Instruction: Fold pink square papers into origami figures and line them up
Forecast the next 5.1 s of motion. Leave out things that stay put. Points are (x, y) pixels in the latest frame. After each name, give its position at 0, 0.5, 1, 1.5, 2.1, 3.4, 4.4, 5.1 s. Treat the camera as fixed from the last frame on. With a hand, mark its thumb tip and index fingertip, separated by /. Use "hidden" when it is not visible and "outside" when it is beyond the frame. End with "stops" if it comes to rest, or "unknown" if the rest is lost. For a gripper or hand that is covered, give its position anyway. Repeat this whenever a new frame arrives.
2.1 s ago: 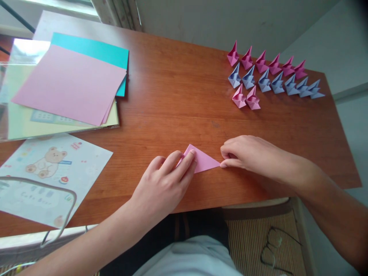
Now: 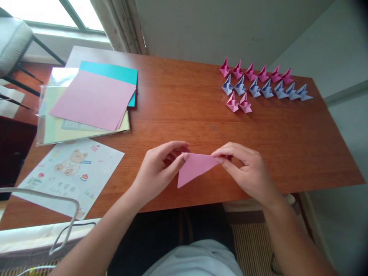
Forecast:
folded pink origami paper: (194, 167) (202, 162) (202, 151) (202, 150) (194, 156) (196, 150) (181, 152) (176, 167)
left hand: (189, 156)/(189, 149) (192, 153)/(192, 156) (190, 145)/(189, 146) (190, 147)/(191, 141) (193, 155)/(200, 145) (202, 161)/(201, 140) (189, 154)/(190, 149) (197, 167)/(190, 161)
right hand: (216, 158)/(212, 160) (226, 145)/(225, 136) (213, 156)/(206, 156) (209, 157)/(201, 156) (200, 160)/(196, 153) (201, 165)/(202, 143) (192, 172)/(197, 140) (200, 165)/(197, 160)

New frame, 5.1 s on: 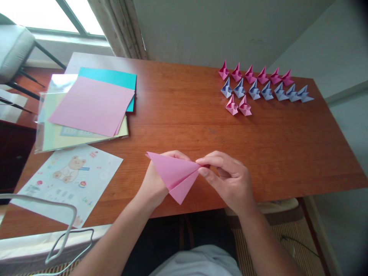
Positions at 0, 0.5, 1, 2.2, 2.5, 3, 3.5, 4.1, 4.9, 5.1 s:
folded pink origami paper: (175, 174) (174, 181) (179, 176) (202, 167) (205, 167) (199, 169) (204, 173) (208, 174) (205, 172) (205, 172)
left hand: (196, 174)/(190, 167) (198, 183)/(192, 177) (198, 172)/(199, 168) (194, 171)/(201, 148) (188, 163)/(201, 149) (199, 169)/(196, 145) (203, 172)/(197, 167) (201, 176)/(199, 175) (201, 174)/(204, 175) (200, 172)/(203, 175)
right hand: (200, 171)/(196, 166) (201, 188)/(195, 177) (205, 173)/(202, 170) (215, 162)/(208, 152) (220, 163)/(210, 153) (216, 171)/(207, 155) (214, 173)/(214, 158) (229, 173)/(220, 166) (210, 171)/(206, 170) (208, 171)/(204, 171)

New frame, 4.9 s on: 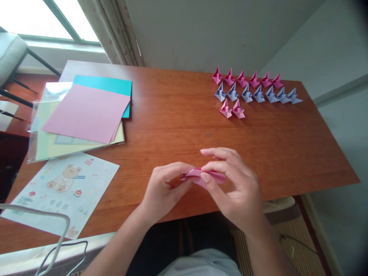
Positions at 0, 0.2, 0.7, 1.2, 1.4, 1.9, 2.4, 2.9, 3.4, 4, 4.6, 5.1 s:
folded pink origami paper: (201, 176) (201, 176) (202, 174) (203, 173) (202, 174) (201, 175) (202, 173) (203, 182) (202, 173) (201, 171) (193, 170) (188, 168)
left hand: (198, 178)/(201, 179) (197, 176)/(200, 179) (195, 177)/(198, 179) (194, 176)/(198, 175) (194, 176)/(199, 175) (195, 173)/(194, 173) (195, 172)/(197, 172) (201, 177)/(201, 180) (197, 169)/(196, 177) (187, 164)/(189, 168) (187, 175)/(192, 164) (207, 230)/(199, 186)
right hand: (205, 175)/(202, 175) (203, 175)/(200, 176) (202, 177)/(199, 175) (203, 175)/(201, 175) (206, 174)/(202, 176) (213, 173)/(209, 174) (217, 170)/(216, 167) (205, 162)/(205, 170) (209, 162)/(207, 168) (207, 160)/(206, 165) (196, 159)/(189, 154) (194, 160)/(187, 155)

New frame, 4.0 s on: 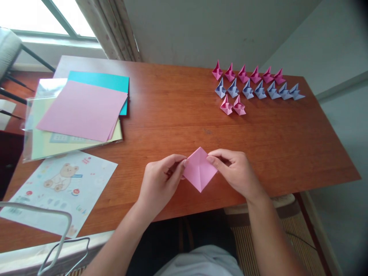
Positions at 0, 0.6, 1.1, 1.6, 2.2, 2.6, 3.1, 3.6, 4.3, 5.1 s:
folded pink origami paper: (200, 169) (193, 168) (187, 166) (192, 170) stops
left hand: (186, 162)/(188, 166) (186, 173)/(192, 162) (206, 227)/(199, 184) (182, 181)/(191, 171) (186, 178)/(194, 170) (195, 181)/(196, 170) (190, 179)/(196, 172) (193, 200)/(195, 180) (183, 187)/(192, 172) (192, 173)/(193, 167)
right hand: (207, 158)/(205, 163) (196, 157)/(188, 152) (194, 158)/(186, 153) (194, 160)/(187, 155) (203, 178)/(198, 169) (205, 173)/(199, 169) (204, 177)/(194, 171) (204, 179)/(195, 172) (206, 180)/(196, 172) (203, 169)/(198, 169)

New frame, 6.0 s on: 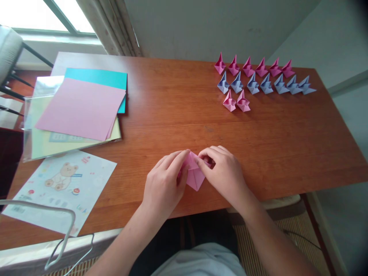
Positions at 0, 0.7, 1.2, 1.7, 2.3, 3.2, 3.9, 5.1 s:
left hand: (185, 165)/(189, 153) (185, 164)/(190, 156) (185, 163)/(191, 156) (186, 163)/(191, 156) (186, 164)/(191, 155) (214, 197)/(205, 170) (216, 197)/(204, 169) (174, 169)/(172, 174)
right hand: (196, 158)/(201, 164) (195, 156)/(201, 164) (195, 155)/(200, 162) (194, 156)/(200, 161) (193, 155)/(201, 158) stops

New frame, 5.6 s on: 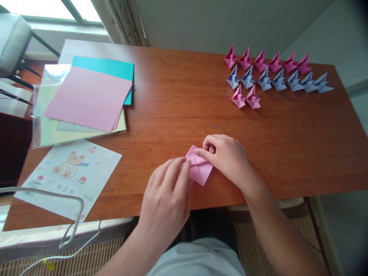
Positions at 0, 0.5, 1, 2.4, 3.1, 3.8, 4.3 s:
left hand: (188, 180)/(192, 162) (215, 190)/(206, 161) (215, 189)/(205, 161) (213, 189)/(205, 161) (214, 189)/(204, 162) (192, 191)/(186, 166) (192, 190)/(194, 169)
right hand: (197, 151)/(208, 154) (198, 150)/(208, 154) (197, 149)/(195, 146) (207, 155)/(209, 160) (220, 159)/(215, 161) (219, 169)/(205, 160) (213, 163)/(207, 162)

